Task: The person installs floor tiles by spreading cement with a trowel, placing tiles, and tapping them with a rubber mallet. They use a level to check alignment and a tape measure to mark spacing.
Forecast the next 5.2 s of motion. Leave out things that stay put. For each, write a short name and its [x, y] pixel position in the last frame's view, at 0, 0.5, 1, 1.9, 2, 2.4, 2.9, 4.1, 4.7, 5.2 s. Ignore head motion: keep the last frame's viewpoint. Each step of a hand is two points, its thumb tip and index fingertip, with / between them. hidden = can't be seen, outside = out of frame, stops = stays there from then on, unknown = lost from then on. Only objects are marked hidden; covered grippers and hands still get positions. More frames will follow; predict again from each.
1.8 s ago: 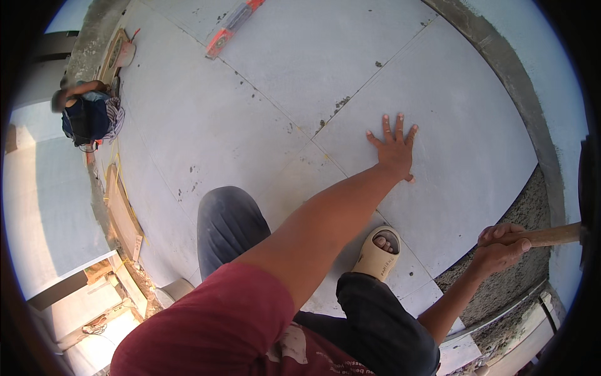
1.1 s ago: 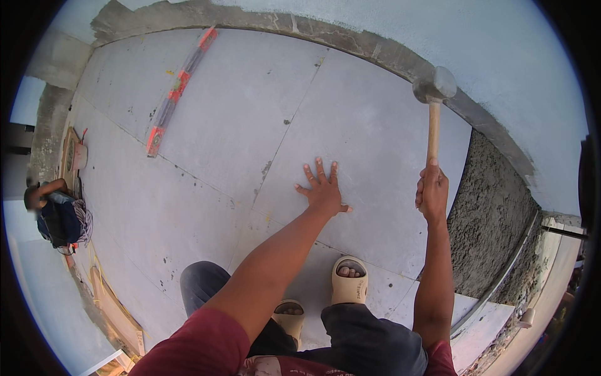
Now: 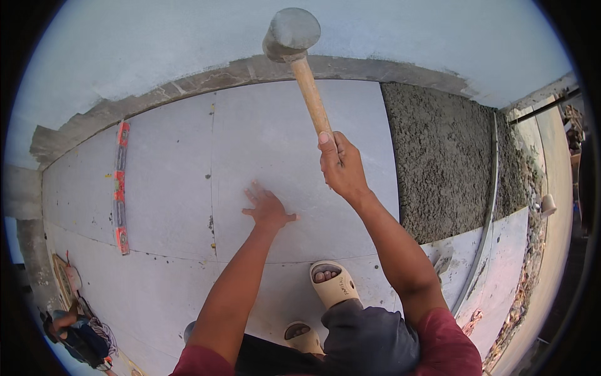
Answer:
rubber mallet with wooden handle: [306, 83] [338, 86] [312, 125] [305, 138] [320, 170] [303, 100] [404, 166] [382, 173] [277, 129] [303, 100]
right hand: [321, 135]/[324, 151] [351, 133]/[351, 155] [337, 183]/[340, 196] [347, 216]/[348, 221] [346, 220]/[348, 226] [336, 176]/[340, 181] [413, 198]/[398, 212] [388, 227]/[387, 236] [325, 204]/[333, 207] [312, 162]/[317, 172]

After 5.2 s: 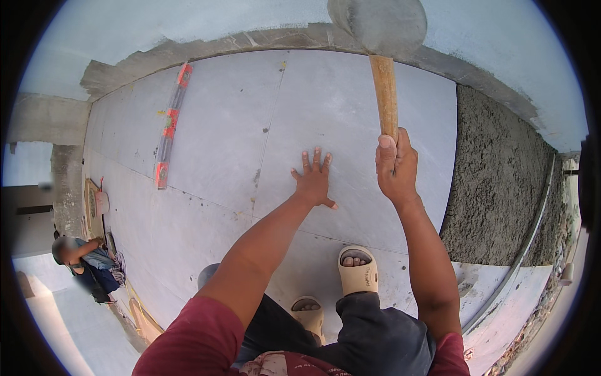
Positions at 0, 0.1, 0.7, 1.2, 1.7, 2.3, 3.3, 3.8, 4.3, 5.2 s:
rubber mallet with wooden handle: [383, 75] [387, 100] [366, 75] [392, 120] [393, 160] [402, 125] [365, 121] [366, 137] stops
long metal screed bar: [528, 243] [528, 243] [528, 243] [528, 243] [528, 243] [528, 243] [528, 243] [528, 243] [528, 243] [513, 292]
left hand: [334, 209]/[327, 154] [338, 208]/[331, 153] [335, 205]/[329, 154] [331, 233]/[304, 220] [331, 234]/[306, 219] [333, 240]/[302, 224] [335, 199]/[311, 159] [322, 192]/[309, 152] [320, 186]/[309, 144] [322, 227]/[308, 191]
right hand: [381, 138]/[383, 150] [381, 140]/[385, 153] [384, 117]/[387, 139] [405, 181]/[398, 195] [383, 212]/[385, 220] [405, 196]/[397, 203] [377, 164]/[387, 159] [428, 321]/[433, 321] [416, 358]/[416, 360] [463, 317]/[462, 321]

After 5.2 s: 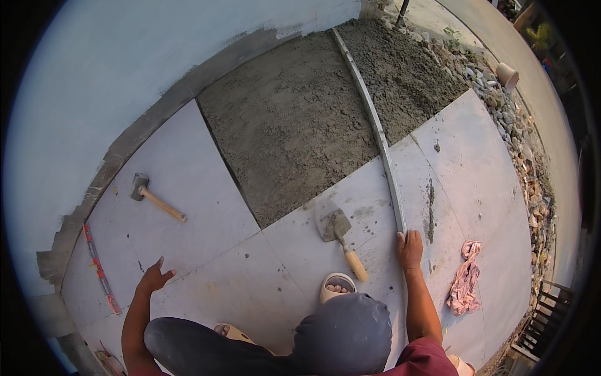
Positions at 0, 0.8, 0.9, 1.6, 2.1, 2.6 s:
long metal screed bar: [388, 164] [355, 172] [356, 176] [398, 150] [426, 141] [426, 141]
trowel with wooden handle: [343, 243] [343, 243] [343, 243] [343, 243] [343, 243] [345, 216]
left hand: [175, 272]/[160, 257] [179, 264]/[162, 249] [180, 265]/[163, 250] [176, 264]/[158, 249] [172, 275]/[153, 260] [130, 344]/[118, 325]
right hand: [400, 234]/[407, 237] [392, 236]/[399, 235] [392, 241]/[399, 239] [424, 212]/[430, 213] [395, 227]/[402, 215] [366, 234]/[360, 222]

